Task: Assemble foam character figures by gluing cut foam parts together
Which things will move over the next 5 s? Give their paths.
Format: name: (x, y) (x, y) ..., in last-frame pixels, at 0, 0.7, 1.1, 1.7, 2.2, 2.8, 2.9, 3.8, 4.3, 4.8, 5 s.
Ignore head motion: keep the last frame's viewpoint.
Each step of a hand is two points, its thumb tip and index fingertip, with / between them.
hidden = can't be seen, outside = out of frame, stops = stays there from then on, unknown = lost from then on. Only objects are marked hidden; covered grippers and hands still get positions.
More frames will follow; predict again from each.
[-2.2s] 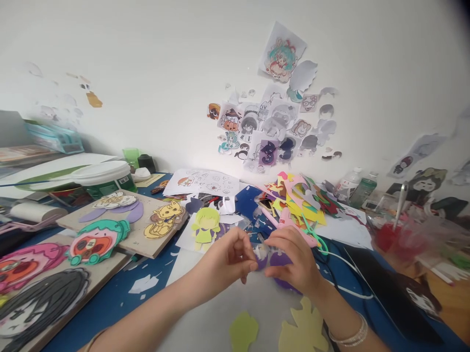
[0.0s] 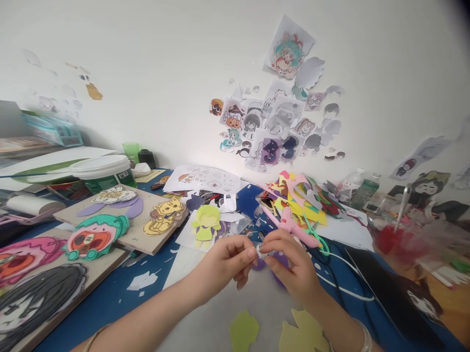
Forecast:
left hand: (259, 247)/(249, 265) (263, 246)/(251, 269) (262, 247)/(252, 273) (261, 251)/(251, 279) (255, 241)/(247, 266) (260, 249)/(257, 255) (258, 249)/(257, 257) (249, 266)/(247, 277) (252, 276)/(243, 295) (253, 276)/(248, 292) (254, 278)/(255, 288)
right hand: (267, 256)/(260, 254) (266, 256)/(258, 256) (268, 254)/(261, 261) (272, 254)/(266, 261) (273, 243)/(270, 256) (259, 247)/(261, 250) (259, 247)/(261, 249) (267, 259)/(265, 261) (264, 279)/(261, 286) (264, 281)/(263, 287) (265, 280)/(264, 290)

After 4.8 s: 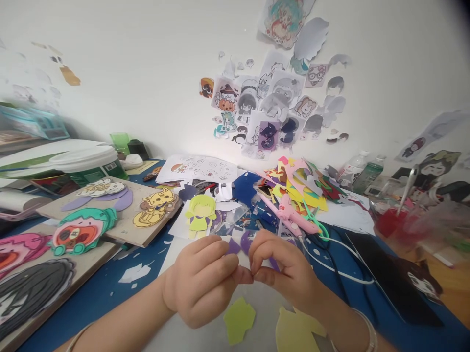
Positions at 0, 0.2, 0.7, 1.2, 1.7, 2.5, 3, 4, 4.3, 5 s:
left hand: (244, 269)/(239, 285) (246, 271)/(246, 281) (242, 267)/(242, 275) (245, 271)/(240, 276) (245, 270)/(245, 270) (252, 281)/(241, 281) (253, 284)/(240, 282) (241, 261)/(250, 259) (242, 239)/(239, 252) (247, 229)/(240, 241)
right hand: (255, 274)/(255, 280) (256, 273)/(257, 282) (264, 266)/(263, 276) (262, 256)/(272, 285) (265, 254)/(262, 280) (253, 284)/(256, 290) (256, 278)/(258, 286) (266, 239)/(261, 251) (265, 230)/(269, 251) (259, 229)/(260, 232)

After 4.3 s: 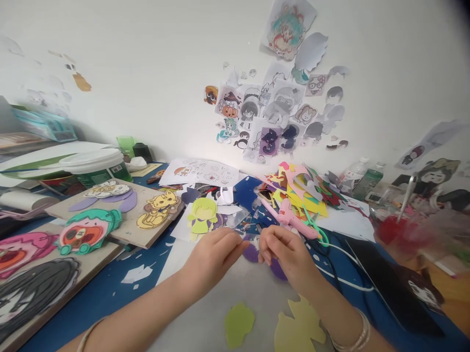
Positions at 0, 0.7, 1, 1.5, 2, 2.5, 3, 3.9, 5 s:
left hand: (243, 243)/(240, 255) (248, 232)/(240, 244) (242, 226)/(231, 255) (244, 223)/(247, 236) (242, 221)/(242, 240) (241, 258)/(247, 258) (252, 258)/(247, 262) (250, 267)/(259, 269) (251, 257)/(255, 264)
right hand: (265, 234)/(269, 254) (260, 233)/(260, 235) (268, 225)/(271, 243) (266, 226)/(261, 232) (265, 227)/(266, 235) (265, 227)/(267, 237) (273, 234)/(282, 270) (260, 252)/(260, 292) (257, 248)/(260, 286)

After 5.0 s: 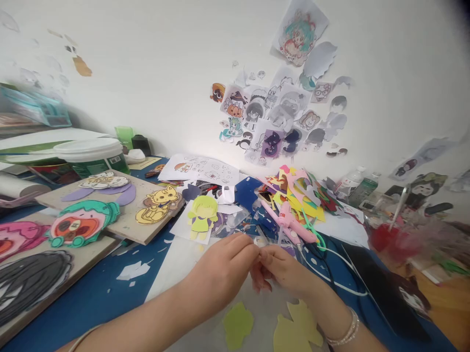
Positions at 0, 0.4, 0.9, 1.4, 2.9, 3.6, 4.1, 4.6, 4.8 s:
large purple foam cutout: (284, 271) (284, 271) (284, 271) (284, 271) hidden (297, 250) (285, 276) (271, 267) (270, 259)
left hand: (255, 258)/(258, 265) (234, 223)/(224, 246) (237, 218)/(228, 247) (241, 221)/(224, 242) (240, 233)/(242, 239) (250, 239)/(250, 246) (271, 269)/(272, 252) (259, 256)/(256, 260) (256, 245)/(248, 254)
right hand: (261, 249)/(261, 288) (274, 229)/(274, 242) (289, 214)/(287, 229) (291, 344)/(266, 325) unknown

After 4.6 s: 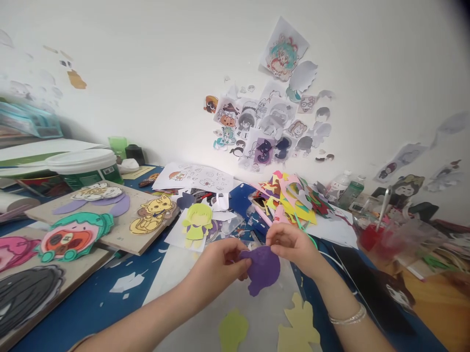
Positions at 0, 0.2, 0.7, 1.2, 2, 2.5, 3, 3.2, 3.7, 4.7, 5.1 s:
large purple foam cutout: (262, 269) (261, 262) (265, 259) (264, 263) (256, 252) (254, 260) (246, 249) (244, 247) (242, 245) (256, 266) (240, 255)
green scissors: (307, 232) (307, 232) (307, 232) (307, 232) (307, 232) (307, 232) (307, 232) (307, 228) (312, 209) (279, 225) hidden
left hand: (253, 261)/(250, 265) (250, 250)/(243, 259) (239, 232)/(236, 248) (245, 249)/(241, 259) (233, 237)/(229, 250) (249, 239)/(241, 262) (243, 240)/(241, 239) (241, 246)/(237, 235) (243, 245)/(241, 235) (259, 265)/(254, 255) (245, 247)/(243, 244)
right hand: (271, 247)/(269, 238) (270, 243)/(270, 237) (273, 238)/(272, 233) (269, 240)/(268, 236) (263, 246)/(258, 241) (262, 254)/(260, 249) (305, 229)/(302, 230) (311, 237)/(306, 236) (312, 218)/(313, 219) (273, 244)/(257, 228) (275, 243)/(264, 226)

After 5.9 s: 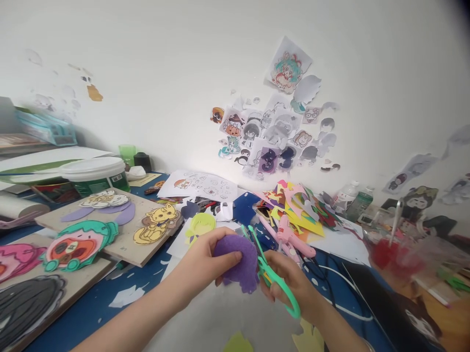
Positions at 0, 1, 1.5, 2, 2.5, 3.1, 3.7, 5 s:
large purple foam cutout: (237, 261) (236, 256) (238, 258) (238, 257) (237, 259) (237, 258) (227, 239) (229, 241)
green scissors: (267, 268) (267, 257) (266, 269) (263, 267) (266, 266) (261, 265) (259, 272) (257, 272)
left hand: (247, 253)/(243, 249) (245, 250)/(239, 245) (246, 249)/(237, 244) (246, 247)/(236, 243) (246, 251)/(238, 246) (246, 249)/(239, 246) (231, 227)/(225, 226) (236, 230)/(228, 228)
right hand: (271, 286)/(255, 275) (273, 273)/(258, 264) (271, 289)/(253, 274) (267, 288)/(252, 272) (272, 285)/(258, 272) (267, 287)/(257, 273) stops

